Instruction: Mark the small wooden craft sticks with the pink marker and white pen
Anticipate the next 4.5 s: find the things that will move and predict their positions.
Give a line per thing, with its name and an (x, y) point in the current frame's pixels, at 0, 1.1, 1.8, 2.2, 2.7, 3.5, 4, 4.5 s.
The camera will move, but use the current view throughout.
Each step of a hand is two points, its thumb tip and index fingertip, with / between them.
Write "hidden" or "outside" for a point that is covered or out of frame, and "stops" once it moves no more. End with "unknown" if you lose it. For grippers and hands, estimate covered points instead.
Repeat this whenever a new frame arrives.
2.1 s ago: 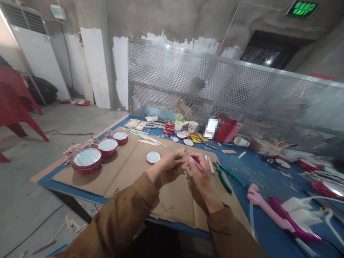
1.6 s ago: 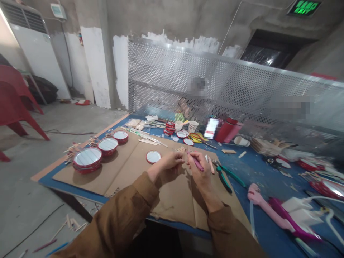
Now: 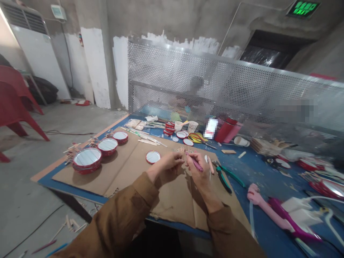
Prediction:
pink marker: (196, 163) (196, 163) (199, 164) (196, 160) (190, 160) (186, 163) stops
right hand: (188, 156)/(187, 158) (187, 156)/(187, 159) (191, 155)/(190, 158) (189, 154)/(188, 153) (179, 159)/(181, 152) (181, 164)/(180, 162) (181, 164)/(181, 163) (183, 164)/(183, 162)

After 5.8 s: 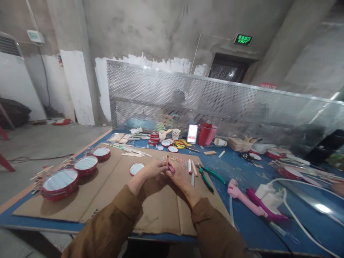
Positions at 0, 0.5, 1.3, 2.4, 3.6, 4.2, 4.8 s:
pink marker: (171, 168) (170, 168) (186, 164) (179, 167) stops
left hand: (172, 169)/(173, 171) (172, 169)/(171, 171) (169, 169)/(165, 172) stops
right hand: (166, 169)/(165, 168) (165, 170)/(165, 170) (178, 154)/(174, 157) (169, 159)/(170, 161) stops

